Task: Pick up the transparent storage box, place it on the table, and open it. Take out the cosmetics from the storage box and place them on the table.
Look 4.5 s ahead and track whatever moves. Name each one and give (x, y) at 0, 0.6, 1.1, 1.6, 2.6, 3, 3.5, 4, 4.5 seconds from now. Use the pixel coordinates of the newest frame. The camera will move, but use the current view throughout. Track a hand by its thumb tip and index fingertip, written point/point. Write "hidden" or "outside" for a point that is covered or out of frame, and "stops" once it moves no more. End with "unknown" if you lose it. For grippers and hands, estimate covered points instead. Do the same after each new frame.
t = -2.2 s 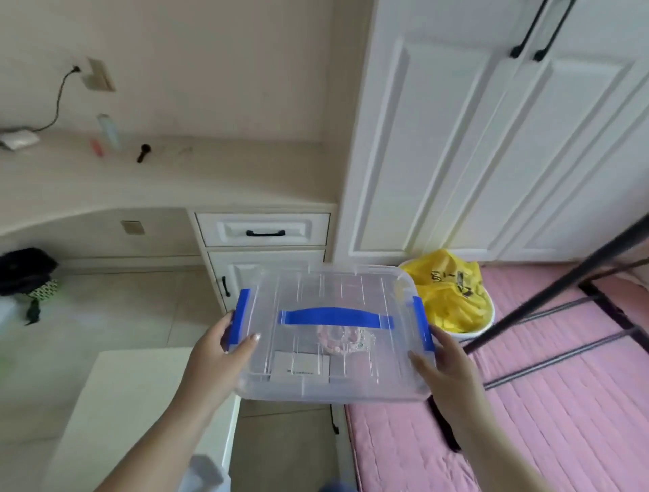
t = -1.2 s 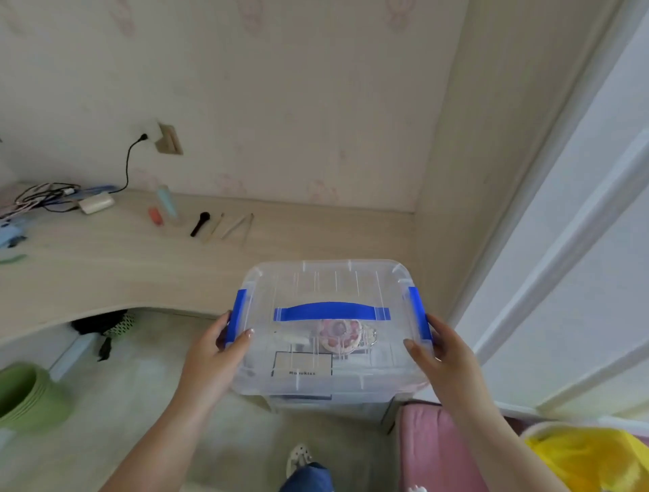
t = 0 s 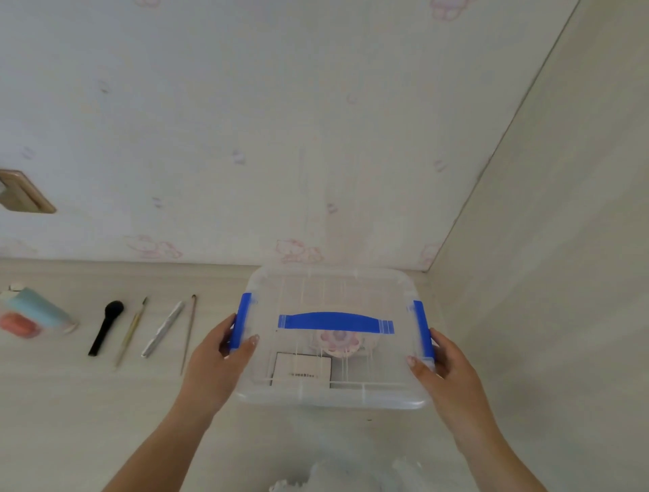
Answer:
clear lid with blue handle: (334, 329) (334, 332) (334, 332) (335, 335) (337, 250) (333, 248) (333, 270) stops
left hand: (255, 334)/(248, 312) (241, 317)/(239, 329) (225, 323)/(233, 350) (252, 363)/(236, 318) (267, 260)/(248, 231) (274, 246)/(258, 224) (283, 250)/(268, 252) (290, 251)/(281, 226) (303, 385)/(303, 352)
right hand: (406, 359)/(420, 327) (421, 330)/(421, 333) (439, 341)/(433, 365) (413, 367)/(425, 321) (398, 277)/(432, 237) (387, 249)/(412, 226) (377, 256)/(400, 247) (384, 251)/(392, 225) (339, 344)/(359, 327)

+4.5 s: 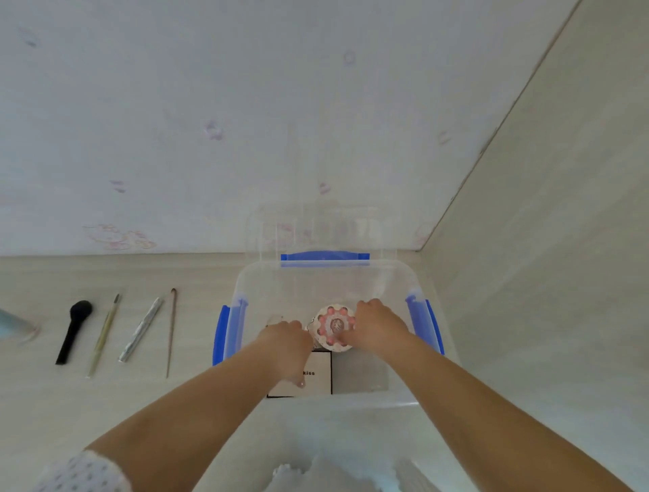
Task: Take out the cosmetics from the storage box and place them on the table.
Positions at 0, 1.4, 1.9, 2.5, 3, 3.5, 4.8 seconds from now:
white Moonkiss palette with black border: (306, 374) (305, 348) (181, 359) outside outside outside outside
round pink and white cake-shaped compact: (336, 327) (323, 290) (255, 281) (43, 384) (1, 421) outside outside
left hand: (303, 380)/(300, 343) (306, 349)/(294, 332) (180, 366)/(161, 353) outside outside outside outside
right hand: (338, 334)/(357, 314) (332, 296)/(328, 285) (265, 290)/(259, 279) (41, 389)/(51, 377) (1, 420)/(13, 412) outside/(19, 386) outside

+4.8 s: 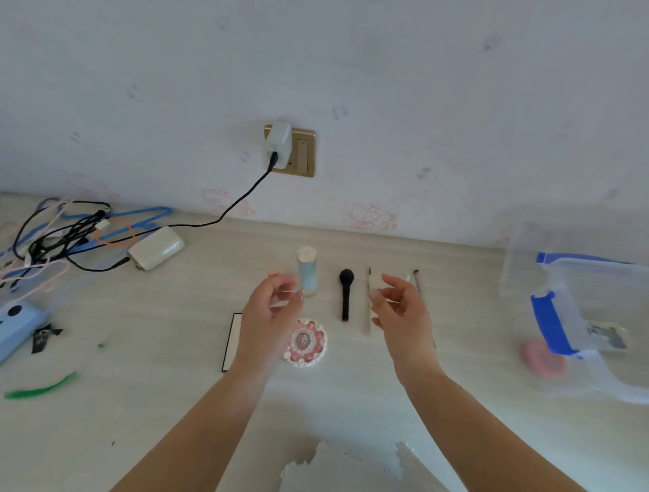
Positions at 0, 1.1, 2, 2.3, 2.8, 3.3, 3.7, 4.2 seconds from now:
round pink blush compact: (542, 357) (542, 357) (557, 379) (587, 356) outside (444, 357) (372, 377) (387, 362)
ornate white and blue oblong palette: (606, 335) (606, 335) (594, 341) (614, 346) outside (537, 300) (439, 371) (429, 373)
left hand: (300, 292)/(298, 277) (628, 354)/(597, 314) (555, 361)/(548, 343) (581, 348)/(571, 344) (646, 311)/(629, 304) (440, 349)/(430, 348) (367, 376)/(362, 372) (381, 362)/(380, 349)
right hand: (372, 291)/(379, 276) (647, 332)/(632, 298) (609, 351)/(600, 316) (618, 348)/(613, 337) outside (539, 306)/(527, 302) (444, 373)/(441, 373) (430, 375)/(434, 380)

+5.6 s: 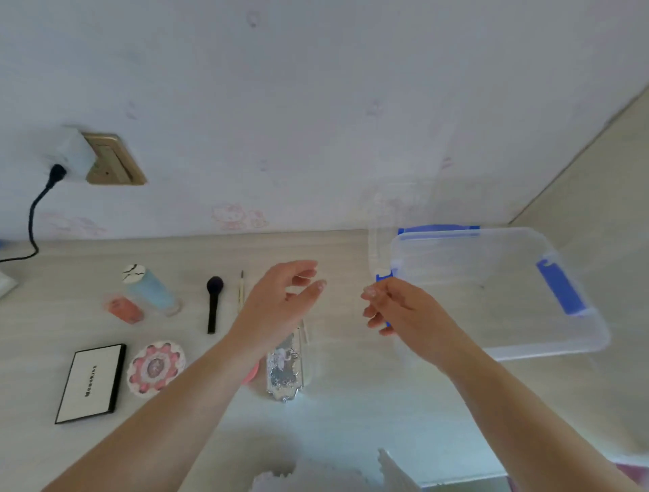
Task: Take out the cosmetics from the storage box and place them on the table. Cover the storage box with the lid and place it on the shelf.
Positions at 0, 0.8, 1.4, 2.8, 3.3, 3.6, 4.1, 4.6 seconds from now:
clear lid with blue handle: (438, 225) (438, 225) (445, 225) (489, 288) (481, 285) (492, 286) stops
left hand: (322, 282)/(320, 262) (397, 225)/(376, 220) (394, 222)/(374, 224) (419, 299)/(432, 288) (433, 296)/(371, 296) (428, 293)/(441, 288) (431, 299)/(448, 298) (427, 296)/(436, 287)
right hand: (365, 288)/(362, 302) (541, 204)/(537, 196) (517, 206)/(515, 208) (580, 296)/(560, 275) (573, 293)/(557, 292) (579, 290)/(565, 290) (584, 290)/(576, 282) (581, 288)/(569, 283)

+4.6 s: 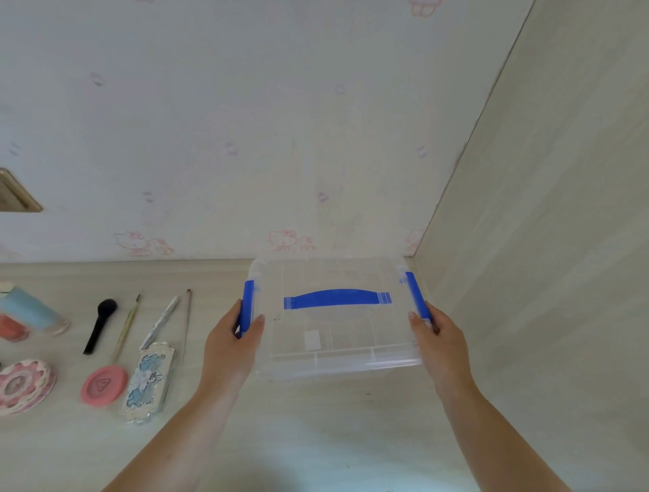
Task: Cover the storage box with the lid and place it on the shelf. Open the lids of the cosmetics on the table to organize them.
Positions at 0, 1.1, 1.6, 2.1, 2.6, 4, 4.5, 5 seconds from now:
clear storage box with blue latches: (335, 327) (290, 255) hidden hidden hidden outside outside hidden
clear lid with blue handle: (336, 307) (249, 137) hidden hidden hidden hidden hidden hidden
left hand: (260, 316)/(266, 306) (147, 257)/(86, 136) unknown
right hand: (413, 311)/(408, 307) (380, 261)/(412, 166) unknown

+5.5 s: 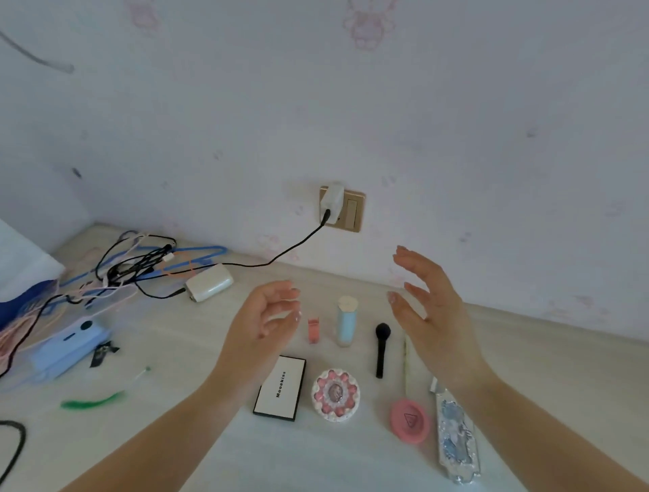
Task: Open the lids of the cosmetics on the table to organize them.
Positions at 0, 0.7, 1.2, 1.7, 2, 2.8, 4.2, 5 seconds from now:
coral lip gloss bottle: (313, 334) (313, 334) (313, 334) (313, 334) (314, 330) (254, 353) (241, 354) (253, 317)
coral lip gloss cap with applicator: (313, 324) (313, 324) (313, 324) (313, 324) (314, 324) (267, 351) (274, 342) (277, 321)
left hand: (299, 317)/(297, 288) (318, 367)/(315, 350) (299, 425)/(295, 407) (311, 345)/(302, 313) (319, 338)/(315, 330) (254, 371)/(260, 352) (241, 371)/(249, 361) (256, 326)/(253, 319)
right hand: (389, 295)/(391, 256) (378, 368)/(378, 343) (351, 432)/(342, 398) (321, 321)/(312, 307) (316, 309)/(318, 314) (258, 351)/(276, 345) (275, 341)/(273, 334) (270, 330)/(276, 320)

